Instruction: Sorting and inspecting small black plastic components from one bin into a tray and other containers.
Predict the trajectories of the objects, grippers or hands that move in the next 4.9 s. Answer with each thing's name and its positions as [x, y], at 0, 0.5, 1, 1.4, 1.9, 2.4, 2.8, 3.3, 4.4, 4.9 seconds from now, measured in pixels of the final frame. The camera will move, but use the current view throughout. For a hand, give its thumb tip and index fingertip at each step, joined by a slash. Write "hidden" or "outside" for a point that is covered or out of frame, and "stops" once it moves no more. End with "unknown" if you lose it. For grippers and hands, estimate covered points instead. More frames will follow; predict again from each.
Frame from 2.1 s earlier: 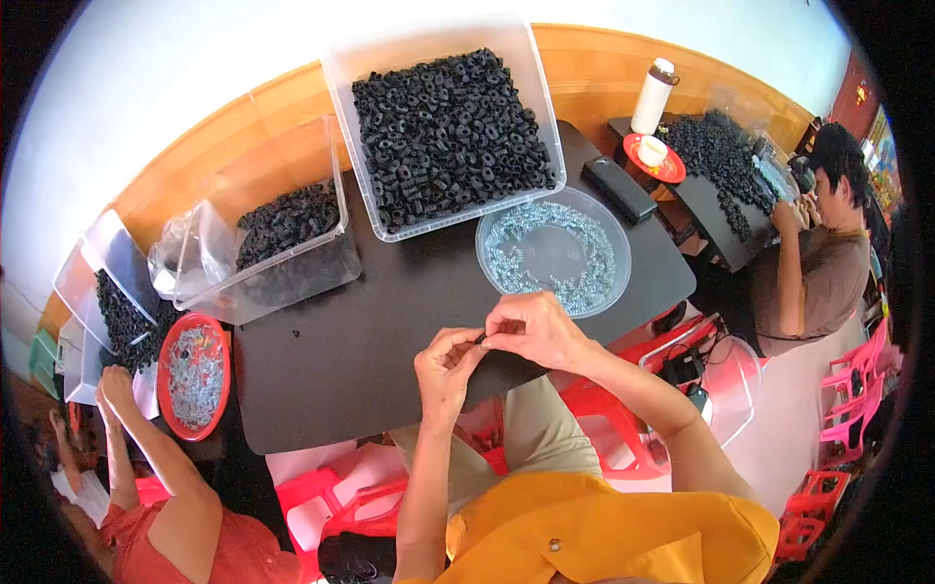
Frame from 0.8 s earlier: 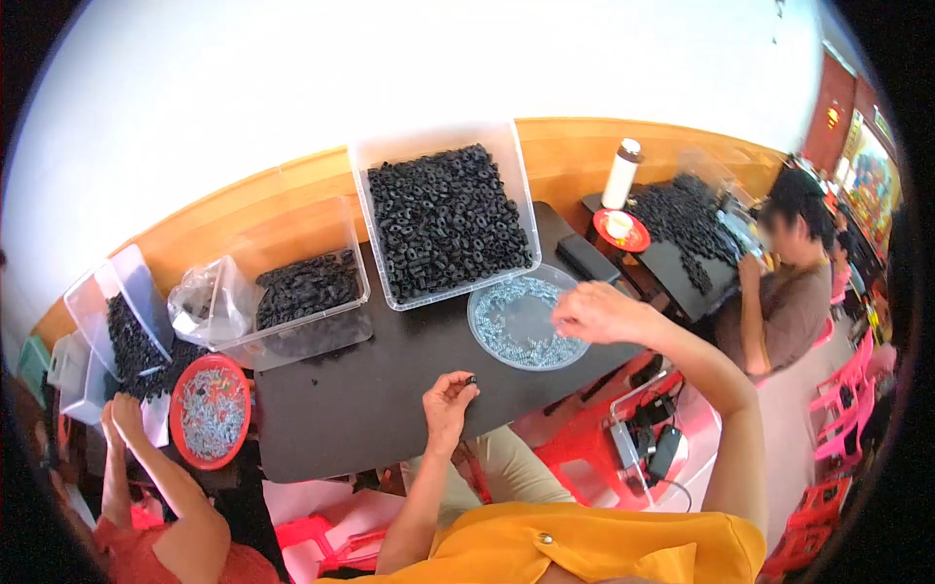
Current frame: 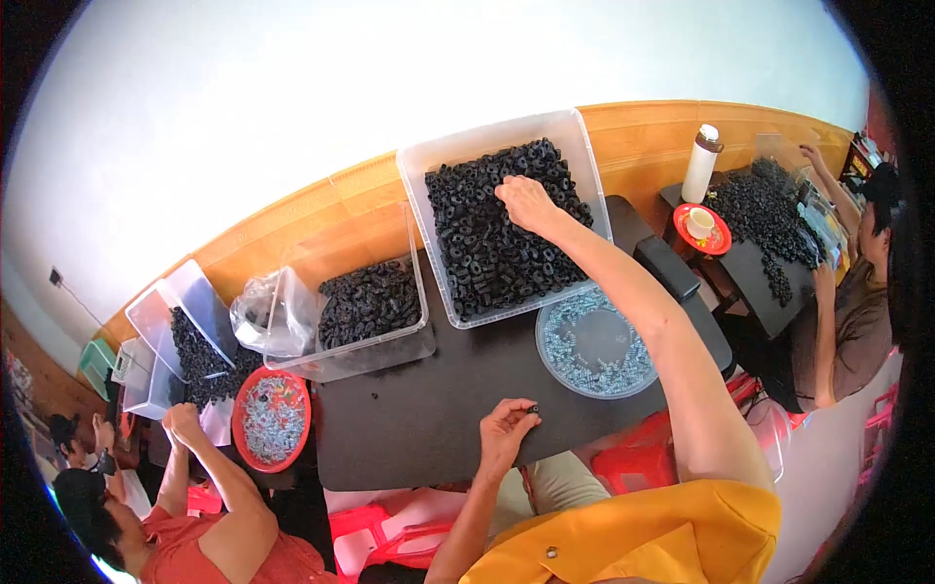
black plastic housing: [533, 409] [534, 405] [526, 401] [530, 405] [532, 407] [537, 409] [537, 408] [524, 402] [511, 392] hidden
small black plastic insert: hidden hidden [510, 239] [550, 396] [540, 406] [542, 407] [542, 408] hidden hidden hidden
left hand: [533, 416]/[532, 404] [534, 412]/[534, 401] [524, 408]/[524, 397] [528, 410]/[528, 398] [531, 412]/[533, 400] [535, 412]/[536, 403] [535, 411]/[535, 402] [523, 403]/[521, 397] [508, 396]/[506, 391] [320, 276]/[306, 263]
right hand: [512, 204]/[509, 200] [512, 205]/[506, 193] [520, 243]/[512, 242] [558, 398]/[551, 392] [550, 404]/[543, 397] [551, 405]/[550, 402] [551, 404]/[550, 400] [536, 401]/[534, 396] [527, 416]/[527, 383] [542, 425]/[542, 410]

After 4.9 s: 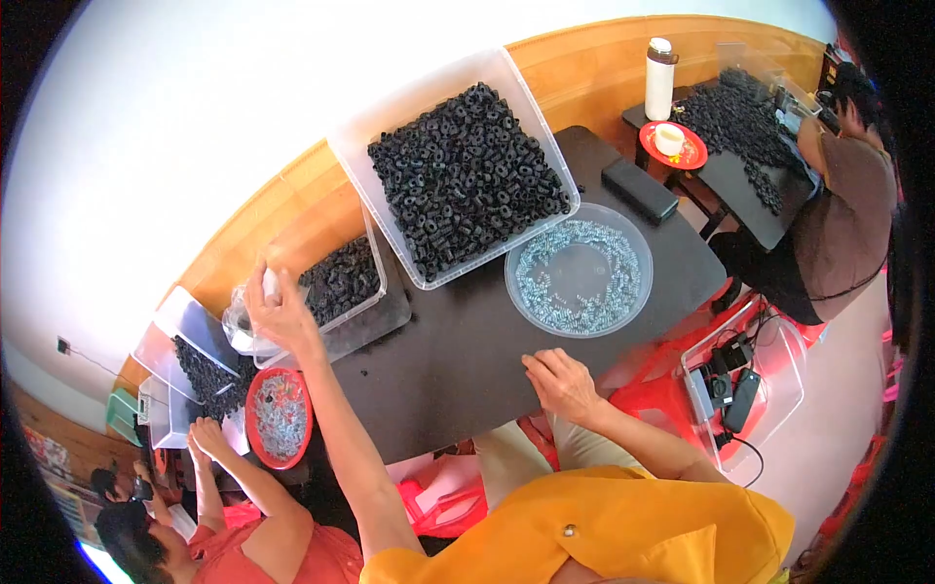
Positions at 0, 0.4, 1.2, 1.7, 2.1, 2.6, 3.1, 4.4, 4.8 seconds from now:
black plastic housing: hidden hidden [487, 306] [511, 350] [513, 353] [516, 354] [516, 357] [527, 371] [525, 368]
small metal spring: hidden hidden hidden hidden [570, 268] [517, 350] hidden hidden hidden
left hand: [282, 270]/[267, 262] [463, 181]/[452, 173] [490, 309]/[487, 301] [514, 357]/[508, 345] [516, 359]/[510, 348] [519, 360]/[511, 350] [523, 359]/[516, 352] [531, 375]/[524, 364] [529, 374]/[521, 365]
right hand: [533, 374]/[529, 359] [535, 384]/[528, 369] [578, 329]/[578, 318] [585, 286]/[584, 278] [574, 274]/[570, 268] [524, 349]/[522, 342] [525, 355]/[526, 348] [450, 115]/[441, 112] [448, 135]/[446, 132]

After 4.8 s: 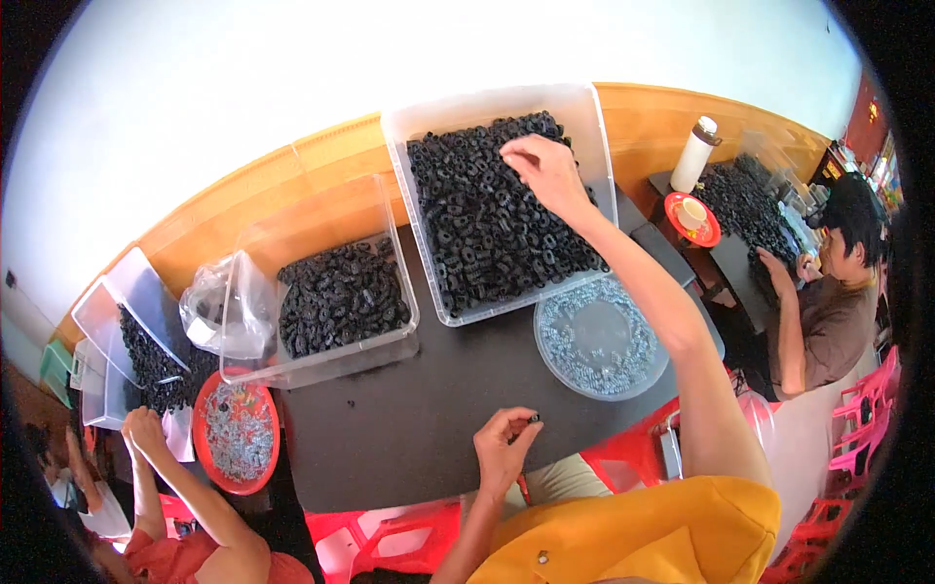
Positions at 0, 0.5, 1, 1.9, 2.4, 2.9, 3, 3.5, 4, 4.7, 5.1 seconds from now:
black plastic housing: [535, 418] [525, 400] [528, 407] [533, 410] [531, 407] [530, 408] [530, 407] hidden hidden hidden hidden
small black plastic insert: [504, 156] [551, 388] [537, 408] [539, 409] hidden hidden hidden hidden hidden hidden hidden
left hand: [537, 424]/[531, 414] [524, 409]/[523, 396] [527, 413]/[524, 399] [530, 412]/[529, 403] [529, 410]/[528, 402] [528, 410]/[527, 402] [528, 409]/[527, 401] [523, 401]/[522, 394] [518, 402]/[516, 393] [522, 403]/[523, 404] [511, 399]/[514, 406]
right hand: [510, 156]/[507, 152] [558, 387]/[550, 380] [541, 404]/[535, 400] [549, 403]/[545, 399] [544, 402]/[544, 400] [543, 406]/[541, 403] [546, 408]/[541, 405] [539, 417]/[530, 404] [533, 413]/[525, 405] [526, 418]/[523, 403] [522, 415]/[511, 406]

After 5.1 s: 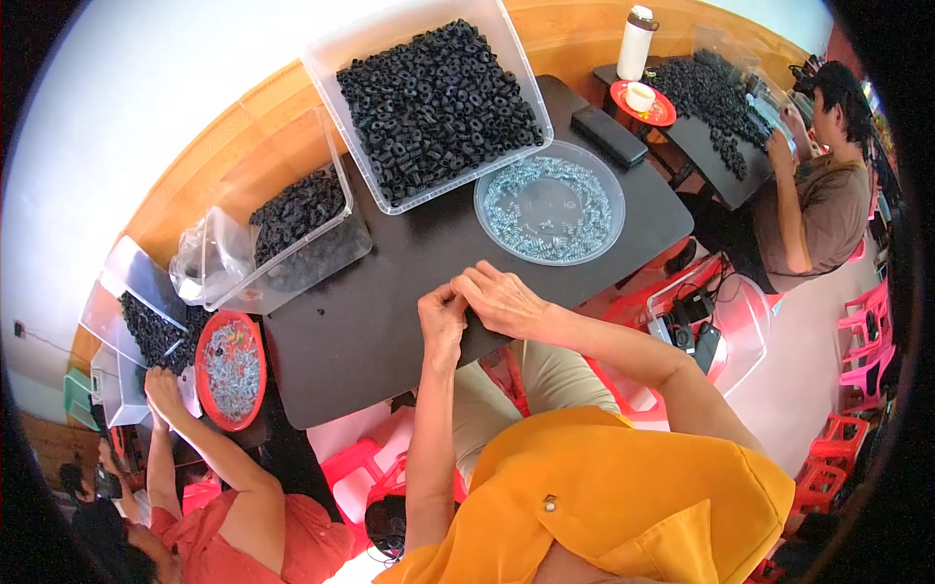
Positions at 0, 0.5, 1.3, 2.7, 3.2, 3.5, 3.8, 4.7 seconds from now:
left hand: [468, 286]/[473, 292] [467, 289]/[470, 291] [363, 211]/[346, 188] [437, 131]/[415, 108] [481, 124]/[478, 109] [478, 84]/[488, 76] [462, 79]/[468, 71] [456, 278]/[453, 264]
right hand: [479, 299]/[464, 288] [475, 307]/[464, 282] [494, 303]/[496, 297] [493, 319]/[491, 310] [500, 319]/[492, 307] [496, 322]/[490, 311] [499, 323]/[489, 308] [511, 320]/[512, 315]

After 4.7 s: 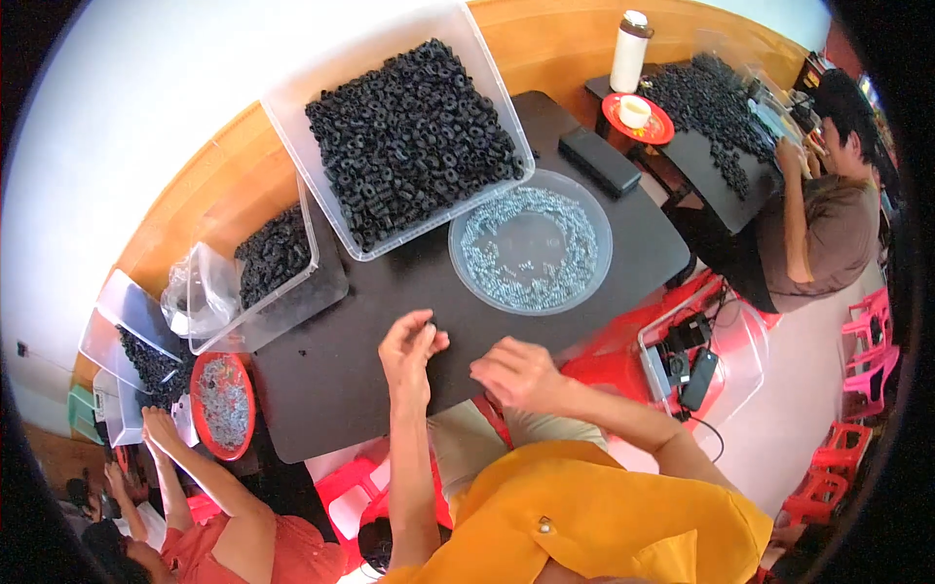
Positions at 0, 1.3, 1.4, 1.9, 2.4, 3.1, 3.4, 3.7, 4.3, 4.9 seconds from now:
black plastic housing: [432, 323] [447, 344] [451, 348] [447, 350] [438, 354] [436, 356] [442, 357] stops
small metal spring: hidden [518, 246] [498, 281] [463, 343] [446, 352] [438, 352] hidden hidden hidden hidden
left hand: [432, 327]/[429, 312] [451, 353]/[450, 338] [451, 353]/[450, 339] [448, 357]/[444, 341] [435, 357]/[427, 351] [434, 358]/[427, 356] [440, 358]/[432, 356] [445, 360]/[436, 359] [440, 363]/[434, 351] [446, 366]/[441, 356]
right hand: [486, 372]/[487, 368] [523, 250]/[518, 247] [503, 285]/[499, 278] [471, 339]/[470, 334] [455, 352]/[450, 346] [447, 349]/[442, 344] [450, 350]/[444, 345] [452, 355]/[449, 348] [466, 142]/[467, 142] [448, 94]/[449, 87]

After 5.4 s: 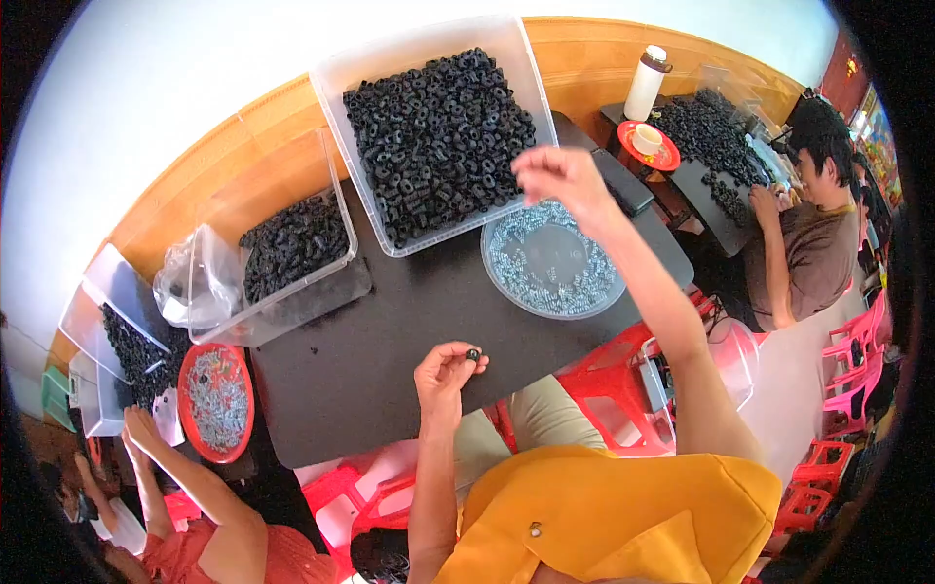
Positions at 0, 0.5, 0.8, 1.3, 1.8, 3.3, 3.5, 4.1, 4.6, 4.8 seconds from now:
small black plastic insert: [516, 174] [485, 348] [481, 349] [486, 351] hidden hidden hidden hidden hidden hidden
left hand: [471, 361]/[468, 350] [468, 354]/[466, 343] [473, 357]/[469, 344] [477, 356]/[474, 347] [465, 348]/[462, 350] [564, 505]/[580, 489] [580, 516]/[604, 497] [634, 493]/[645, 485] [549, 473]/[561, 468] outside
right hand: [522, 176]/[514, 173] [494, 346]/[485, 340] [490, 347]/[481, 340] [496, 347]/[492, 342] [480, 356]/[474, 349] [493, 373]/[492, 358] [493, 370]/[491, 357] [500, 373]/[493, 359] stops

